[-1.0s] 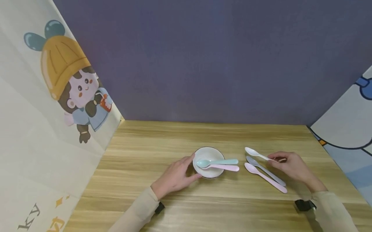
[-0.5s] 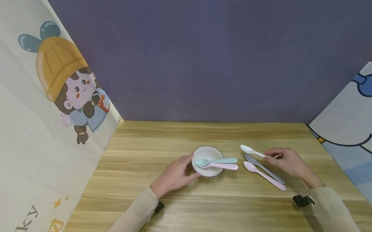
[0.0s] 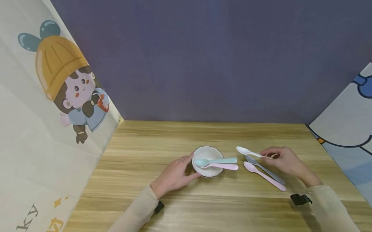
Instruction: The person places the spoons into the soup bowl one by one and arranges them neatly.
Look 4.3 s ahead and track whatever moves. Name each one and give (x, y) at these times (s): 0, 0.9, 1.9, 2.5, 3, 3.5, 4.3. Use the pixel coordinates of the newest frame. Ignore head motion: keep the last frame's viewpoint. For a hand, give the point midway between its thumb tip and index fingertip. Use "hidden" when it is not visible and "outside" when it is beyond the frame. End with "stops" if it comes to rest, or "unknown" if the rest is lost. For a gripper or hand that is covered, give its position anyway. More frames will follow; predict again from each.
white plastic spoon: (254, 154) (248, 161) (242, 160) (237, 159) (231, 160) (226, 160) (219, 162)
right hand: (264, 158) (259, 164) (251, 163) (246, 162) (240, 163) (234, 162) (227, 163)

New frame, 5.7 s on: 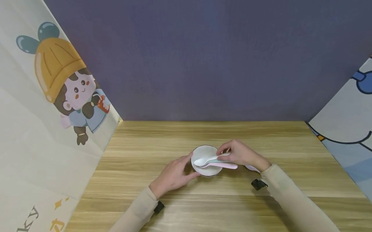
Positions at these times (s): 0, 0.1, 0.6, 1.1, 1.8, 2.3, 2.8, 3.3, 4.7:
right hand: (220, 159) (220, 159) (221, 157) (228, 153) (237, 151) (242, 154) (247, 157) (256, 161) (268, 170)

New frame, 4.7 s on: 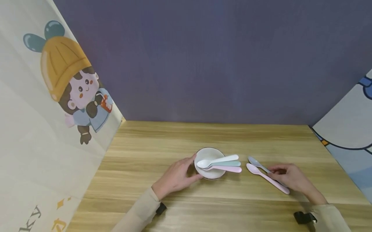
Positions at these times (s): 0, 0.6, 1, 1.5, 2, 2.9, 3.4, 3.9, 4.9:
gray-blue plastic spoon: (267, 171) (266, 169) (266, 167) (265, 164) (262, 160) (253, 154) (249, 153) (244, 151) (231, 159)
right hand: (271, 174) (269, 172) (269, 170) (267, 166) (265, 162) (256, 156) (252, 155) (248, 154) (236, 160)

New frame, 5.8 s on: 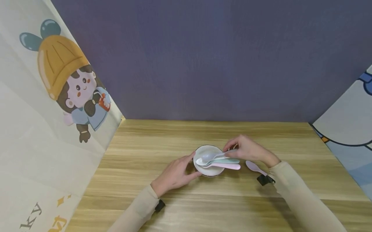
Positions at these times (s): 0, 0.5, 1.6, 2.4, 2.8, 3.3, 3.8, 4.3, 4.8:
right hand: (226, 155) (224, 152) (220, 152) (228, 147) (240, 148) (244, 151) (247, 150) (250, 156) (257, 164)

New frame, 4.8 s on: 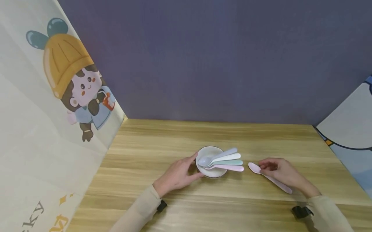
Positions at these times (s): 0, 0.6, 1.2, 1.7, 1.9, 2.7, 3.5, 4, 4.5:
pink plastic spoon: (270, 178) (266, 185) (267, 184) (268, 182) (266, 181) (261, 175) (256, 166) (250, 160) (249, 157)
right hand: (262, 170) (265, 178) (266, 179) (264, 178) (263, 177) (260, 170) (254, 160) (251, 155) (248, 153)

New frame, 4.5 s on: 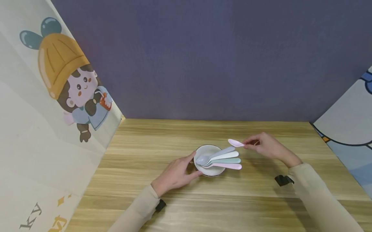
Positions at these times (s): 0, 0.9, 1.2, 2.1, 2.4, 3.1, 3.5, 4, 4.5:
pink plastic spoon: (249, 147) (242, 145) (239, 144) (229, 145) (227, 145) (219, 148) (216, 155) (217, 153) (222, 141)
left hand: (201, 162) (201, 162) (201, 162) (201, 162) (201, 162) (201, 162) (200, 165) (203, 163) (209, 152)
right hand: (246, 148) (239, 146) (236, 145) (227, 147) (224, 148) (216, 152) (214, 159) (215, 156) (220, 143)

